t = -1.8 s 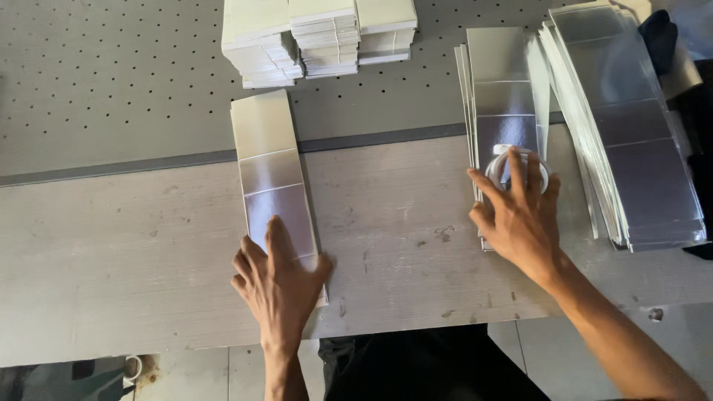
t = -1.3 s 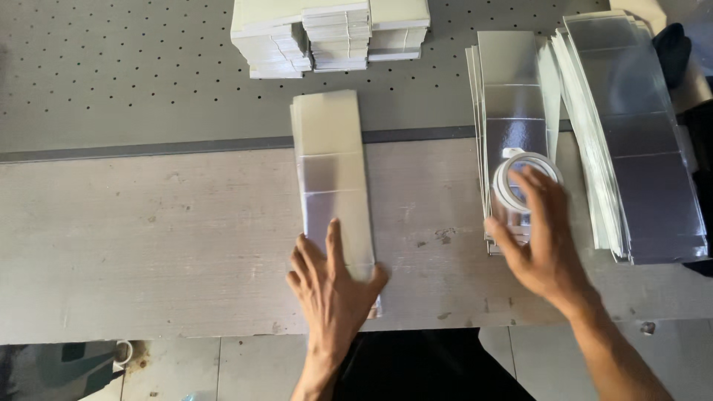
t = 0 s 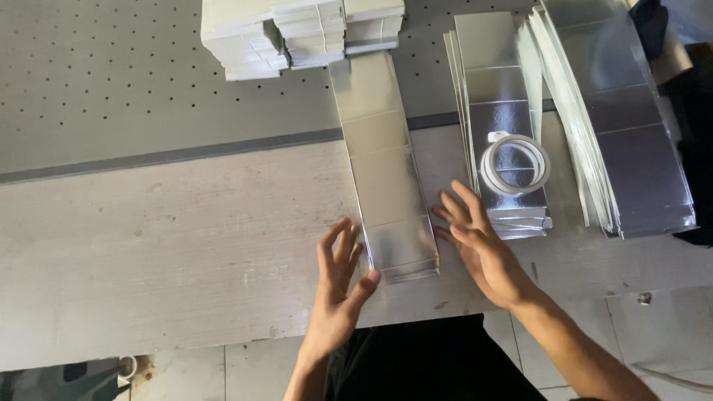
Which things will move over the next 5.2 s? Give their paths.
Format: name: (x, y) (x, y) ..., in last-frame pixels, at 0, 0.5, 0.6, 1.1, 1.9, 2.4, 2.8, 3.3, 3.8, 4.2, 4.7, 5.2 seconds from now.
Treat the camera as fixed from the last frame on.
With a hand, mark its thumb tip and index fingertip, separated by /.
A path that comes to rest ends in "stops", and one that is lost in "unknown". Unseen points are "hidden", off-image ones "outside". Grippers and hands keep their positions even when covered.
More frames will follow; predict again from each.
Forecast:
white tape roll: (515, 165) (515, 165) (515, 165) (511, 180) (438, 292) (418, 319) (442, 290) (457, 317) (415, 304) (423, 303) (425, 303) (427, 296)
left hand: (375, 272)/(349, 225) (373, 270)/(346, 224) (374, 274)/(348, 226) (372, 269)/(366, 236) (375, 275)/(410, 258) (405, 311)/(416, 303) (376, 301)/(379, 294) (344, 267)/(356, 258) (348, 266)/(360, 258) (348, 266)/(362, 258) (350, 269)/(362, 259) (363, 267)/(367, 257)
right hand: (457, 228)/(454, 183) (472, 214)/(475, 172) (511, 170)/(532, 133) (535, 163)/(542, 155) (472, 295)/(464, 267) (446, 299)/(433, 271) (453, 286)/(418, 275) (410, 287)/(430, 296) (375, 262)/(387, 278) (382, 260)/(392, 276) (385, 260)/(393, 276) (385, 263)/(395, 267)

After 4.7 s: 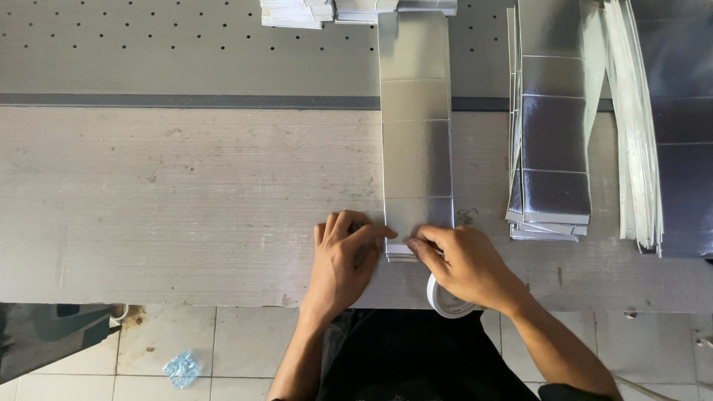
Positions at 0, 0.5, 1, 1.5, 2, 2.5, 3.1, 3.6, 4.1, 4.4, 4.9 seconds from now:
white tape roll: (452, 294) (454, 288) (486, 284) (487, 287) (485, 288) (490, 292) (488, 292) (486, 288) (526, 289) (542, 311) (560, 356)
creased silver sheet: (417, 134) (417, 134) (417, 134) (417, 134) (417, 134) (417, 134) (417, 134) (417, 134) (417, 134) (424, 132) (547, 123)
left hand: (377, 249)/(392, 240) (392, 248)/(398, 239) (390, 248)/(397, 239) (391, 247)/(399, 236) (448, 249)/(402, 233) (402, 246)/(408, 236) (398, 248)/(410, 236) (451, 241)/(457, 193) (443, 259)/(452, 205) (469, 251)/(475, 219) (572, 248)/(601, 225)
right hand: (417, 244)/(422, 262) (417, 247)/(424, 253) (454, 247)/(460, 256) (451, 244)/(463, 257) (445, 249)/(461, 253) (449, 246)/(467, 254) (450, 247)/(467, 256) (467, 243)/(462, 254) (561, 276)/(518, 235) (603, 289)/(531, 233) (581, 325)/(578, 335)

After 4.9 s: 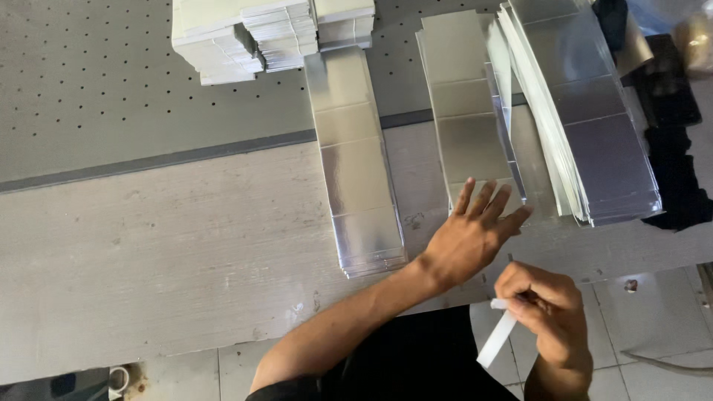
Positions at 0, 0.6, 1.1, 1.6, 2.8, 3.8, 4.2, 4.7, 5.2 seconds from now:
white tape roll: (499, 335) (393, 296) (386, 301) (386, 300) (434, 284) (436, 285) (437, 285) (463, 280) (513, 309)
creased silver sheet: (355, 156) (355, 156) (355, 156) (355, 156) (355, 156) (355, 156) (355, 156) (355, 156) (409, 131)
left hand: (510, 233)/(529, 207) (330, 264)/(341, 251) (329, 266)/(336, 252) (338, 266)/(340, 250) (340, 268)/(344, 252) (340, 260)/(349, 243) (394, 248)/(391, 204) (392, 266)/(393, 217) (461, 242)/(458, 198)
right hand: (510, 302)/(513, 313) (360, 262)/(374, 271) (349, 264)/(357, 268) (346, 262)/(357, 265) (397, 252)/(409, 256) (401, 248)/(409, 258) (407, 241)/(413, 257) (479, 274)/(455, 252) (590, 321)/(530, 268)

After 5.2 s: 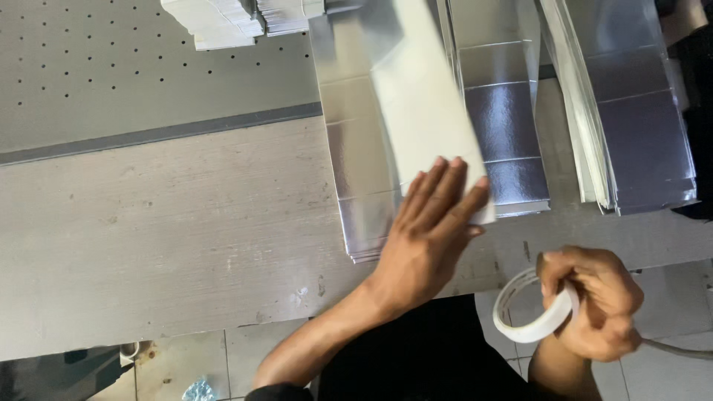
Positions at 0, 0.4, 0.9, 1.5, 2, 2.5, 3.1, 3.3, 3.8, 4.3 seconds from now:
white tape roll: (535, 305) (488, 315) (406, 291) (386, 290) (386, 290) (395, 289) (415, 280) (418, 280) (423, 276) (423, 276)
creased silver sheet: (426, 106) (507, 93) stops
left hand: (480, 230)/(482, 184) (545, 227)/(562, 175) (336, 252)/(348, 239) (336, 252)/(346, 239) (333, 251)/(345, 229) (349, 231)/(339, 193) (380, 211)/(366, 188) (387, 210)/(373, 184) (381, 243)/(397, 220) (376, 243)/(395, 226)
right hand: (623, 324)/(555, 262) (517, 315)/(501, 307) (381, 256)/(383, 260) (354, 242)/(359, 247) (354, 241)/(360, 245) (361, 244)/(367, 244) (382, 234)/(393, 236) (391, 231)/(400, 242) (405, 227)/(411, 245) (398, 235)/(402, 240)

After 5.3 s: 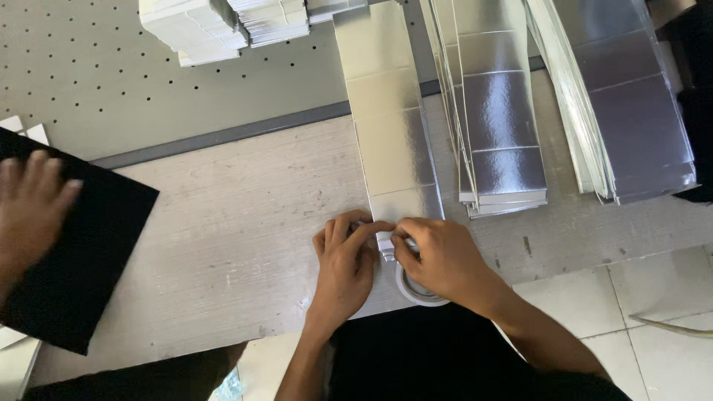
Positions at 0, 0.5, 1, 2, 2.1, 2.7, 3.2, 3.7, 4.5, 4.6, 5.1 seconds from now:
white tape roll: (423, 282) (433, 282) (487, 265) (480, 272) (480, 273) (470, 275) (472, 288) (490, 284) (485, 282) (486, 282) (499, 279)
left hand: (368, 253)/(393, 230) (382, 250)/(392, 230) (381, 247)/(392, 229) (392, 241)/(397, 226) (382, 245)/(396, 228) (423, 237)/(434, 191) (431, 234)/(427, 186) (437, 240)/(432, 195) (395, 221)/(354, 192) (389, 220)/(358, 200) (370, 225)/(370, 246)
right hand: (396, 240)/(398, 245) (397, 243)/(400, 237) (453, 238)/(453, 241) (439, 234)/(460, 239) (442, 235)/(461, 238) (440, 228)/(446, 244) (432, 243)/(452, 260) (477, 236)/(482, 251) (468, 229)/(472, 240) (471, 229)/(474, 239) (500, 216)/(486, 233)

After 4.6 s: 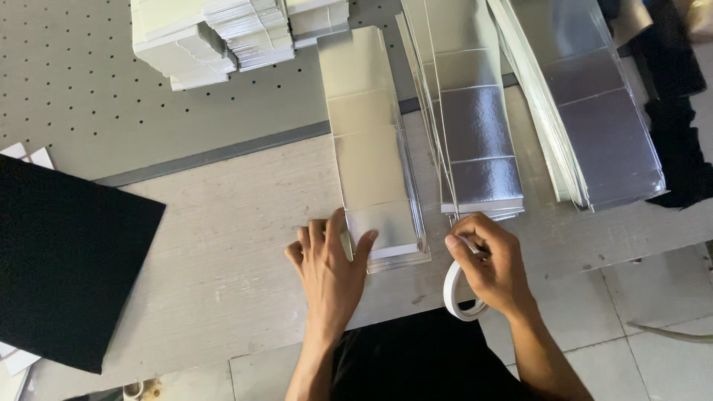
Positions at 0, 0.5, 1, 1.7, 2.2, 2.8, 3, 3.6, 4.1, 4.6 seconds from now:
white tape roll: (467, 291) (481, 288) (480, 286) (493, 288) (460, 297) (431, 309) (432, 308) (423, 291) (429, 287) (409, 294)
creased silver sheet: (369, 145) (375, 147) (374, 145) (468, 107) stops
left hand: (373, 233)/(344, 214) (353, 238)/(355, 259) (346, 231)/(343, 237) (465, 190)/(454, 176) (386, 251)/(380, 205) (371, 269)/(353, 223) (374, 272)/(356, 226) (372, 255)/(348, 217) (360, 254)/(335, 211) (346, 261)/(357, 241)
right hand: (450, 239)/(454, 249) (478, 227)/(467, 243) (477, 229)/(470, 245) (535, 267)/(514, 259) (455, 254)/(439, 226) (409, 282)/(419, 277) (410, 280)/(419, 273) (391, 255)/(410, 245) (421, 257)/(428, 248) (394, 260)/(403, 274)

